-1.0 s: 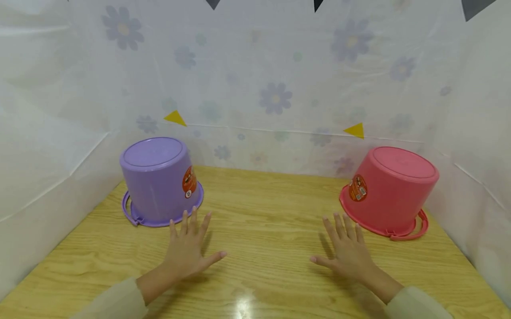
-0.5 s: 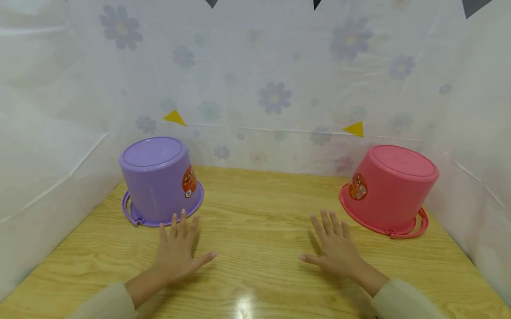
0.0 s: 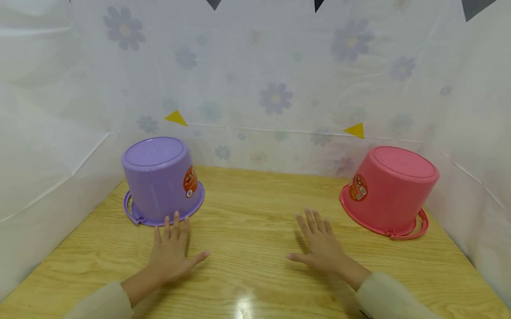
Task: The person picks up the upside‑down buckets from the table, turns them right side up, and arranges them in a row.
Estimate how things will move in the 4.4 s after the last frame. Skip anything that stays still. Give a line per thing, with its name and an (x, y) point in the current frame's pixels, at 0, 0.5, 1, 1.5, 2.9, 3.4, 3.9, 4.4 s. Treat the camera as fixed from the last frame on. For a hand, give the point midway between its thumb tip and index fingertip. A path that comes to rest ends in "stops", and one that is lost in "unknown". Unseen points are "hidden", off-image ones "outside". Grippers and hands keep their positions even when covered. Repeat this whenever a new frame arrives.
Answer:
purple plastic bucket: (161, 181) (161, 181) (161, 181) (161, 181) (163, 184) (168, 186) (177, 190) (186, 193)
left hand: (200, 234) (196, 235) (194, 233) (192, 233) (194, 238) (199, 241) (207, 245) (218, 253)
right hand: (294, 234) (280, 235) (266, 231) (255, 229) unknown

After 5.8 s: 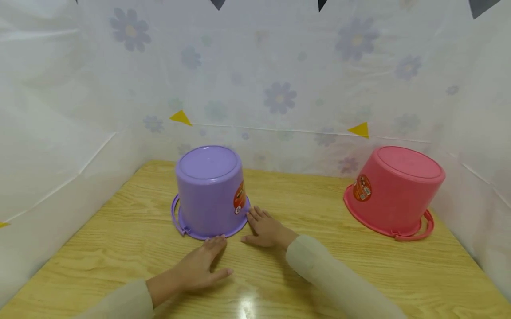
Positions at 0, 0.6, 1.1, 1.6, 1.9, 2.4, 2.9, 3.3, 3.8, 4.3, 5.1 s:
purple plastic bucket: (212, 192) (220, 187) (224, 186) (228, 186) (230, 186) (232, 186) (232, 186) (232, 186) (232, 191) (234, 194) (237, 199)
left hand: (231, 255) (227, 247) (224, 245) (222, 240) (221, 238) (215, 235) (210, 229) (210, 229) (210, 235) (211, 240) unknown

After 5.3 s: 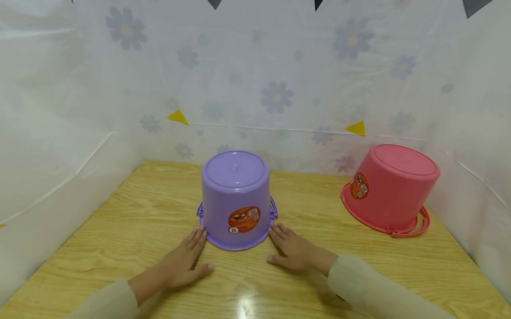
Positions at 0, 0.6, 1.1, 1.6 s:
left hand: (212, 248) (211, 249) (206, 232) (211, 223)
right hand: (271, 243) (275, 239) (279, 223) (273, 218)

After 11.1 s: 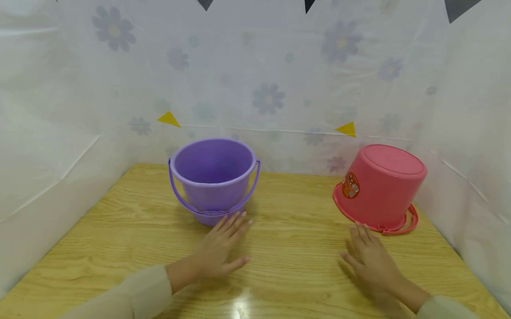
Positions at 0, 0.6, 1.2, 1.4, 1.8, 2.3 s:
left hand: (253, 239) (260, 233) (266, 230) (269, 229) (275, 228) (284, 231)
right hand: (348, 239) (363, 235) (367, 233) stops

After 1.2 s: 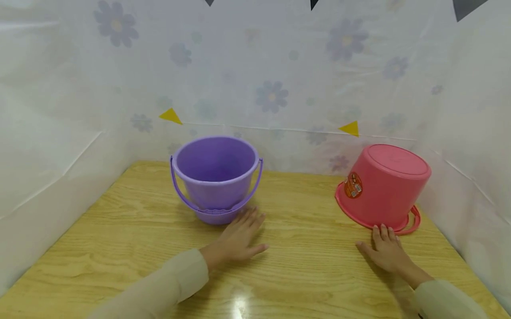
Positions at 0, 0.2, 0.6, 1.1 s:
left hand: (268, 229) (271, 229) (277, 227) (286, 230)

